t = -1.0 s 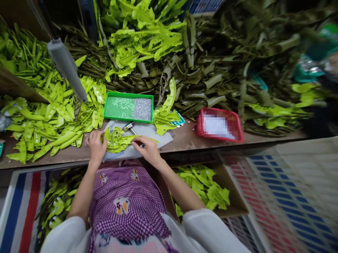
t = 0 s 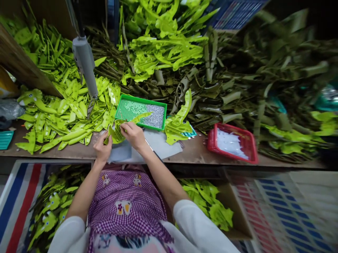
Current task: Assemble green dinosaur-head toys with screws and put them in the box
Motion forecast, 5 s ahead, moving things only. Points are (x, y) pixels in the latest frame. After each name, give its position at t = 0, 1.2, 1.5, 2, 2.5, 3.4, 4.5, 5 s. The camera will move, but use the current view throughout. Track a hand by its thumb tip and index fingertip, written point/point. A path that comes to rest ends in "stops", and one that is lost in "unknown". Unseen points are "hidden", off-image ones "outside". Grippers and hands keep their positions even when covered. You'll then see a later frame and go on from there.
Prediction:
green dinosaur-head half shell, hollow inner side: (119, 131) (115, 126) (118, 127) (116, 149) (124, 143) (123, 140) (135, 143) (130, 140)
long dark olive plastic lever piece: (90, 108) (90, 108) (90, 108) (90, 108) (90, 108) (90, 108) (82, 112) (77, 127)
small hammer with black grip: (149, 146) (149, 146) (151, 146) (174, 147) stops
left hand: (110, 136)/(108, 132) (107, 134)/(105, 132) (106, 133)/(103, 133) (121, 166)/(114, 164) (114, 155)/(112, 151) (133, 158)/(134, 148) (77, 122)/(77, 121) (61, 151)/(62, 149)
right hand: (122, 127)/(119, 128) (117, 131)/(114, 124) (152, 148)/(150, 141) (123, 154)/(125, 144) (129, 138)/(127, 134) (132, 139)/(129, 132) (101, 133)/(95, 133) (108, 140)/(105, 140)

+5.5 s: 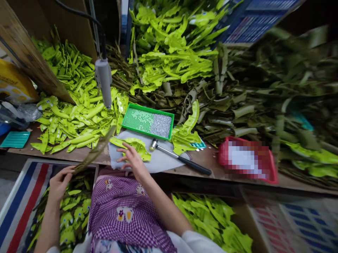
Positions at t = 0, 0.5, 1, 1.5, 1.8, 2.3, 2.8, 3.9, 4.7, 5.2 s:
green dinosaur-head half shell, hollow inner side: (134, 147) (134, 147) (136, 151) (137, 150) (135, 150) (135, 149) (136, 149) stops
long dark olive plastic lever piece: (95, 153) (126, 156) (107, 145) (111, 147) (112, 148) (109, 147) (110, 145) (111, 144) (112, 144) (109, 145)
left hand: (74, 169)/(75, 169) (116, 162)/(117, 155) (115, 147)/(117, 144) (114, 145)/(117, 142) (116, 143)/(119, 140) (129, 148)/(126, 144) (130, 148)/(125, 145) (132, 145)/(124, 146) (133, 146)/(124, 147) (107, 146)/(104, 144)
right hand: (123, 146)/(119, 142) (134, 163)/(133, 153) (140, 160)/(135, 140) (139, 160)/(132, 149) (139, 161)/(133, 148) stops

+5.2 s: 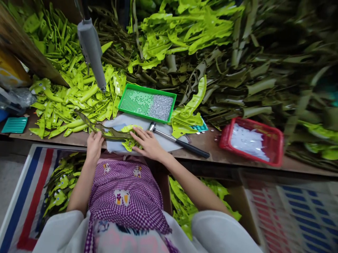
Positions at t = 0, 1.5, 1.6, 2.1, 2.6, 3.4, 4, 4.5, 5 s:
green dinosaur-head half shell, hollow inner side: (129, 136) (130, 135) (131, 136) (130, 132) (128, 131) (127, 129) (131, 130) stops
long dark olive plastic lever piece: (103, 131) (102, 132) (101, 132) (98, 130) (95, 132) (98, 131) (100, 131) stops
left hand: (101, 131)/(99, 130) (99, 138)/(95, 135) (97, 141)/(91, 135) (121, 128)/(122, 129) (126, 129)/(125, 125) (129, 139)/(129, 132) (127, 139)/(127, 136) (133, 142)/(135, 142) (129, 140)/(130, 139)
right hand: (133, 147)/(130, 131) (132, 145)/(135, 132) (129, 145)/(135, 130) (143, 136)/(142, 133) (131, 134)/(131, 135) (131, 136)/(131, 131) (136, 139)/(134, 139) (137, 142)/(135, 142) (134, 140)/(132, 140)

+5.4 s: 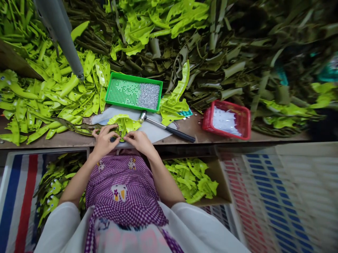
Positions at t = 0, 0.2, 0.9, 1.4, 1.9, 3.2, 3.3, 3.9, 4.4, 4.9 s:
green dinosaur-head half shell with painted eye: (175, 101) (175, 101) (175, 101) (175, 101) (175, 101) (175, 101) (175, 101) (175, 101) (174, 101) (183, 97)
left hand: (119, 137)/(118, 139) (119, 137)/(118, 138) (119, 139)/(117, 135) (113, 134)/(114, 134) (114, 132)/(113, 131) (114, 140)/(118, 136) (115, 140)/(118, 136) (115, 139)/(117, 135) (115, 140)/(118, 135) (111, 141)/(115, 132)
right hand: (124, 138)/(124, 140) (124, 137)/(124, 140) (125, 138)/(123, 139) (116, 136)/(116, 129) (117, 135)/(117, 135) (122, 130)/(125, 127) (122, 128)/(125, 126) (184, 108)/(190, 108) (183, 105)/(184, 110) (181, 120)/(184, 122)

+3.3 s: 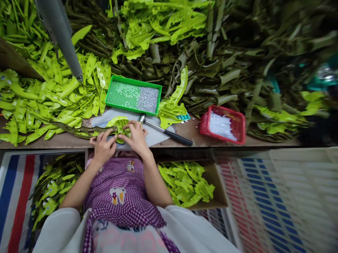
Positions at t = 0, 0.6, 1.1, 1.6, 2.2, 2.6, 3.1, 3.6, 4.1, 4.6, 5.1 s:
long dark olive plastic lever piece: (88, 131) (86, 131) (86, 130) (84, 131) (71, 129) (74, 130) stops
green dinosaur-head half shell with painted eye: (173, 106) (173, 106) (173, 105) (183, 102) (121, 127) (119, 127) (116, 127) stops
left hand: (113, 141)/(116, 138) (113, 141)/(116, 137) (114, 142)/(116, 136) (110, 143)/(114, 134) (106, 134)/(109, 122) (107, 135)/(108, 125) (105, 135)/(106, 127) (105, 136)/(105, 128) stops
right hand: (121, 130)/(124, 127) (182, 112)/(188, 112) (181, 109)/(181, 114) (179, 124)/(182, 126) (134, 140)/(135, 127) (132, 135)/(131, 125) (129, 134)/(128, 126) (129, 133)/(127, 125) (128, 131)/(127, 124) (127, 131)/(126, 123) (125, 123)/(119, 114)

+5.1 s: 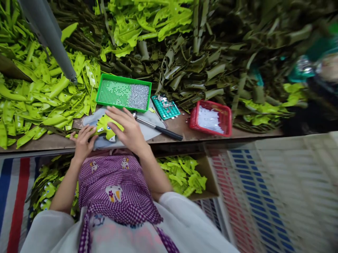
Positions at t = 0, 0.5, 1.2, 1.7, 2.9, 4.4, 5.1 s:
long dark olive plastic lever piece: (66, 133) (70, 128) (69, 131) (67, 128) (63, 131) (72, 124) (68, 125)
grey corded electric screwdriver: (49, 35) (49, 35) (49, 35) (100, 46) (60, 103) (125, 56) (115, 90)
left hand: (98, 136)/(98, 131) (87, 139)/(76, 133) (81, 134)/(81, 135) (84, 135)/(81, 135) (83, 135)/(81, 138) (96, 131)/(83, 125) (97, 132)/(86, 128)
right hand: (115, 122)/(109, 113) (113, 124)/(108, 114) (54, 42)/(59, 38) (96, 47)/(96, 58) (60, 117)/(59, 121) (122, 63)/(115, 69) (116, 103)/(99, 101)

